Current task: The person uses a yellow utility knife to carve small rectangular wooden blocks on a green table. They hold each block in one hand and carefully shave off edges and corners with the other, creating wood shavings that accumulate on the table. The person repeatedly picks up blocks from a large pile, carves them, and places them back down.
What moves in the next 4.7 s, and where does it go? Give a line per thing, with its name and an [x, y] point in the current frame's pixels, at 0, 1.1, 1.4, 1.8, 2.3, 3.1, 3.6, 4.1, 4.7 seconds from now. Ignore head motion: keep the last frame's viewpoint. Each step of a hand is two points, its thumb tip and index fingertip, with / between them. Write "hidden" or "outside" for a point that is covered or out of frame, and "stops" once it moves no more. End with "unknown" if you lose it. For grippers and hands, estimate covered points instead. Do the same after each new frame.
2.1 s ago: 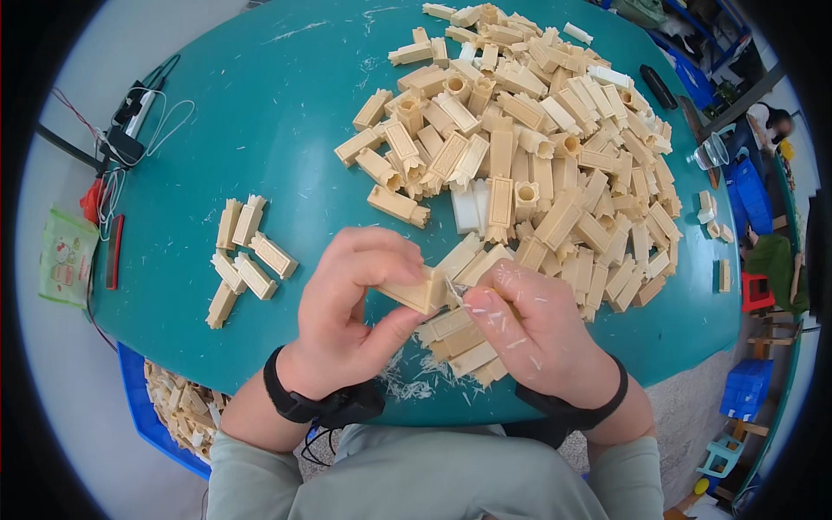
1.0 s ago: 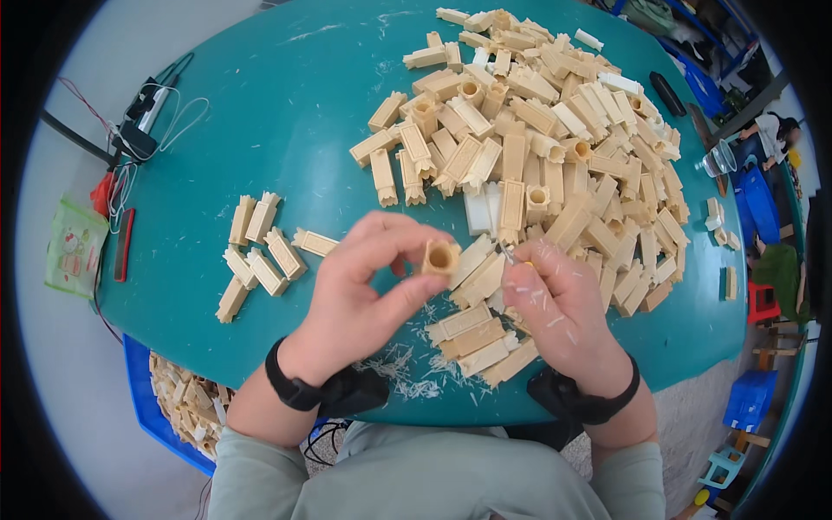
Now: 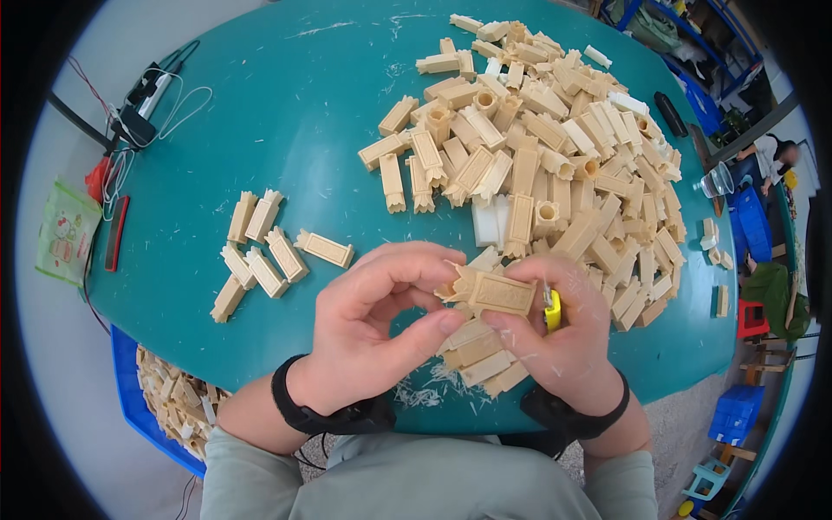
yellow utility knife: [551, 307] [503, 324] [503, 323] [508, 317] [524, 309] [544, 315] [523, 311] [555, 255] [745, 406]
beige rectangular block: [493, 292] [483, 263] [477, 259] [477, 263] [472, 262] [468, 305] [468, 303] [443, 300] [436, 285]
left hand: [452, 317]/[447, 274] [436, 322]/[448, 309] [431, 323]/[443, 309] [450, 322]/[444, 311] [444, 315]/[437, 303] [473, 323]/[485, 275] [474, 322]/[466, 279] [454, 318]/[442, 283] [440, 302]/[431, 270]
right hand: [491, 321]/[513, 276] [476, 341]/[496, 327] [472, 339]/[495, 325] [476, 328]/[501, 318] [495, 322]/[510, 310] [495, 319]/[501, 276] [480, 322]/[484, 282] [541, 247]/[544, 197] [769, 389]/[775, 370]

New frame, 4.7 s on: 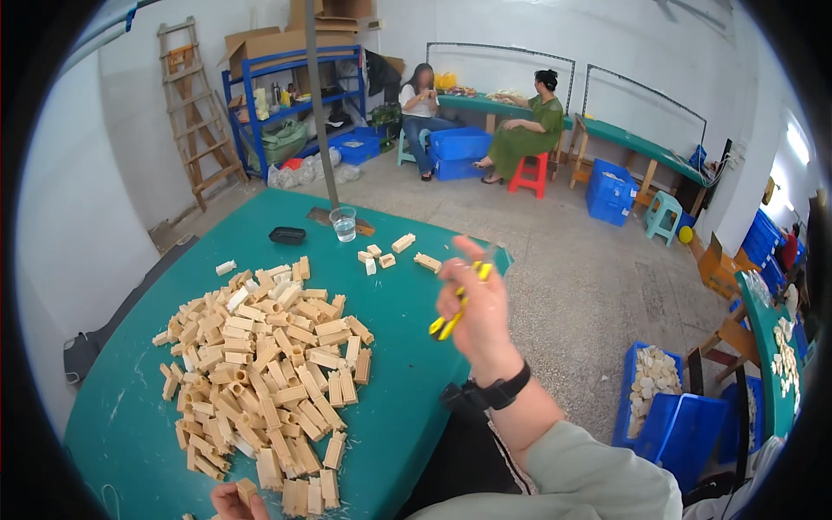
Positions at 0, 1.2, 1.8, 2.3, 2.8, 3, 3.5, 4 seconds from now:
yellow utility knife: [468, 294] [273, 445] [264, 468] [258, 468] [253, 466] stops
beige rectangular block: [247, 491] [264, 474] [256, 494] [251, 493] stops
left hand: [252, 496]/[237, 488] [270, 481]/[247, 467] [265, 498]/[247, 489] [261, 497]/[245, 489] [256, 492]/[242, 487] stops
right hand: [455, 264]/[457, 242] [267, 455]/[262, 450] [251, 484]/[255, 485] [249, 486]/[252, 487] [250, 486]/[249, 485] [248, 485]/[248, 485] [252, 486]/[247, 485] [255, 488]/[246, 486]

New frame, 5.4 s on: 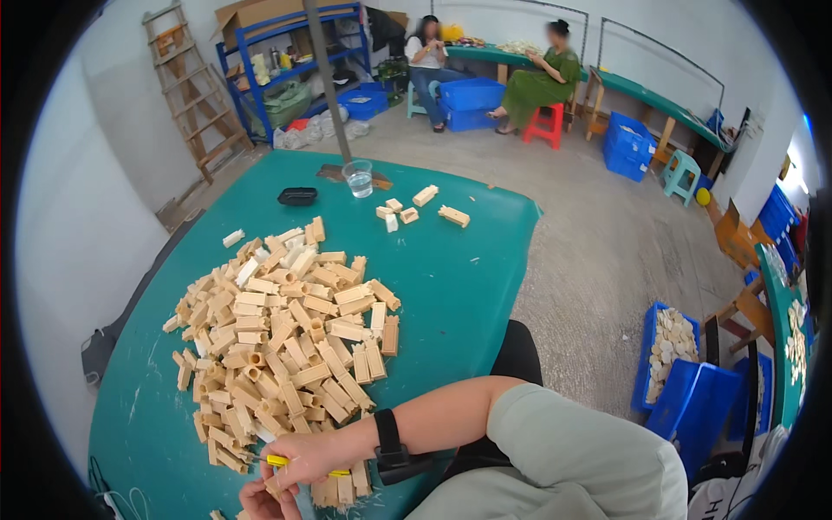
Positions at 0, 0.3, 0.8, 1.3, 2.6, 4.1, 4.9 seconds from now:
yellow utility knife: [277, 460] [284, 458] [299, 446] [300, 455] [288, 454] [300, 478] [303, 475]
beige rectangular block: [276, 487] [282, 482] [292, 474] [291, 487] [284, 482] [272, 502] [275, 501]
left hand: [282, 491]/[268, 485] [289, 489]/[272, 482] [307, 475]/[283, 464] [309, 492]/[284, 480] [296, 487]/[273, 478] [294, 502]/[253, 498] [298, 502]/[258, 497]
right hand: [278, 484]/[272, 480] [286, 481]/[280, 478] [294, 462]/[281, 456] [297, 480]/[286, 476] [283, 479]/[282, 477] [300, 497]/[300, 480] [302, 495]/[305, 476]

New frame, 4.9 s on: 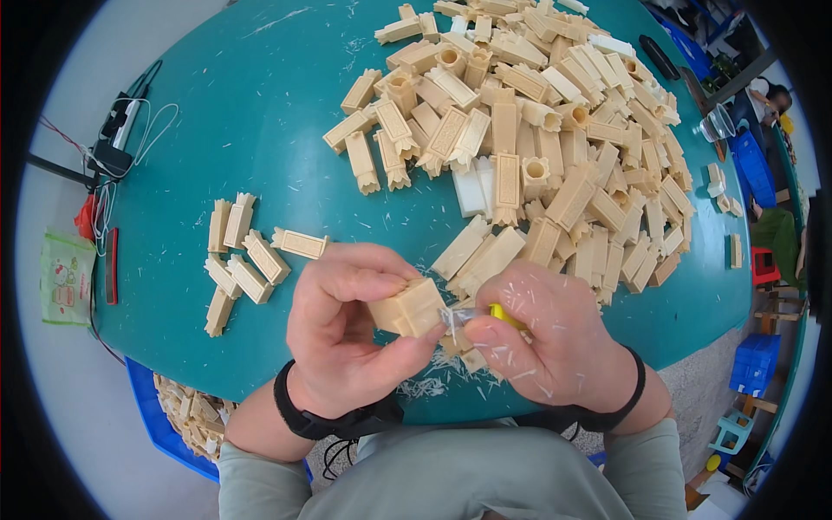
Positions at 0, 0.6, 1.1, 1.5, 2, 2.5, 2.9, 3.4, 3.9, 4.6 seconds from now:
yellow utility knife: [499, 313] [515, 277] [511, 321] [512, 284] [515, 321] [511, 320] [528, 261] [518, 310] [516, 321] [516, 287]
beige rectangular block: [408, 308] [433, 339] [418, 329] [447, 374] [421, 336] [423, 337] [442, 337] [423, 319] [434, 333] [423, 308]
left hand: [436, 335]/[394, 284] [456, 371]/[433, 315] [436, 361]/[412, 297] [461, 394]/[436, 349] [439, 363]/[416, 303] [439, 362]/[418, 307] [463, 375]/[444, 303] [455, 349]/[423, 277] [444, 366]/[432, 297] [444, 335]/[426, 281]
right hand: [463, 337]/[494, 312] [489, 304]/[513, 291] [474, 348]/[506, 319] [477, 305]/[510, 288] [477, 348]/[512, 319] [475, 346]/[510, 315] [504, 283]/[518, 278] [484, 338]/[506, 310] [482, 350]/[508, 320] [495, 307]/[511, 299]

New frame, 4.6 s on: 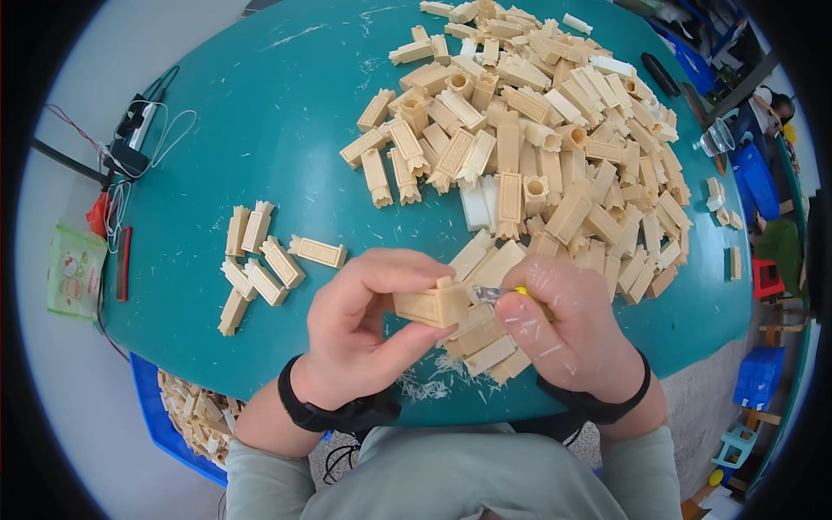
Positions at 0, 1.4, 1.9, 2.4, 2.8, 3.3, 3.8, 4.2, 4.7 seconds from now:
yellow utility knife: [515, 292] [535, 294] [535, 286] [547, 272] [547, 271] [533, 296] [504, 303] stops
beige rectangular block: [432, 304] [456, 302] [445, 272] [309, 234] [312, 243] [316, 254] stops
beige rectangular block: [376, 177] [376, 177] [376, 177] [376, 177] [374, 203] [453, 296] [426, 293] [426, 296] [432, 300]
left hand: [449, 334]/[435, 284] [438, 295]/[459, 242] [450, 296]/[442, 238] [329, 236]/[314, 209] [382, 235]/[373, 202] [460, 322]/[456, 263] [447, 324]/[411, 273] [446, 327]/[408, 282] [447, 337]/[411, 288]
right hand: [495, 309]/[511, 304] [490, 309]/[497, 285] [490, 303]/[497, 283] [501, 279]/[514, 271] [501, 280]/[513, 270] [481, 322]/[492, 286] [479, 322]/[499, 309] [475, 324]/[502, 310] [476, 328]/[504, 310]

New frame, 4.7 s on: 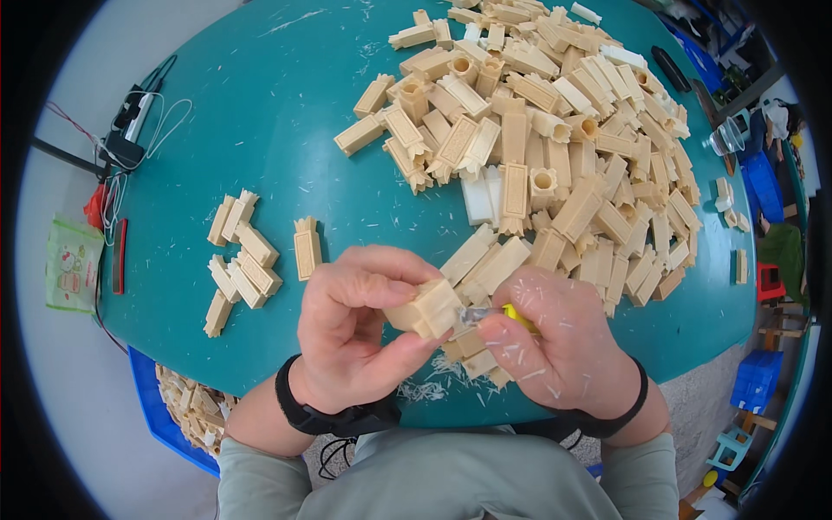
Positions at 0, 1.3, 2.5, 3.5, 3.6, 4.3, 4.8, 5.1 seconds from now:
yellow utility knife: [510, 312] [515, 320] [519, 318] [508, 295] [505, 299] [509, 304] [510, 316] [507, 309]
beige rectangular block: [424, 309] [430, 327] [428, 322] [415, 309] [422, 307] [434, 312] [434, 314] [424, 311]
left hand: [442, 344]/[402, 293] [435, 357]/[416, 300] [444, 359]/[427, 275] [433, 324]/[410, 292] [432, 320]/[413, 298] [432, 315]/[423, 309] [433, 322]/[417, 312] [431, 316]/[422, 319]
right hand: [473, 334]/[505, 314] [477, 344]/[515, 317] [481, 348]/[512, 321] [483, 313]/[503, 310] [477, 317]/[502, 314] [471, 321]/[507, 305] [472, 335]/[507, 314] [471, 330]/[507, 314]

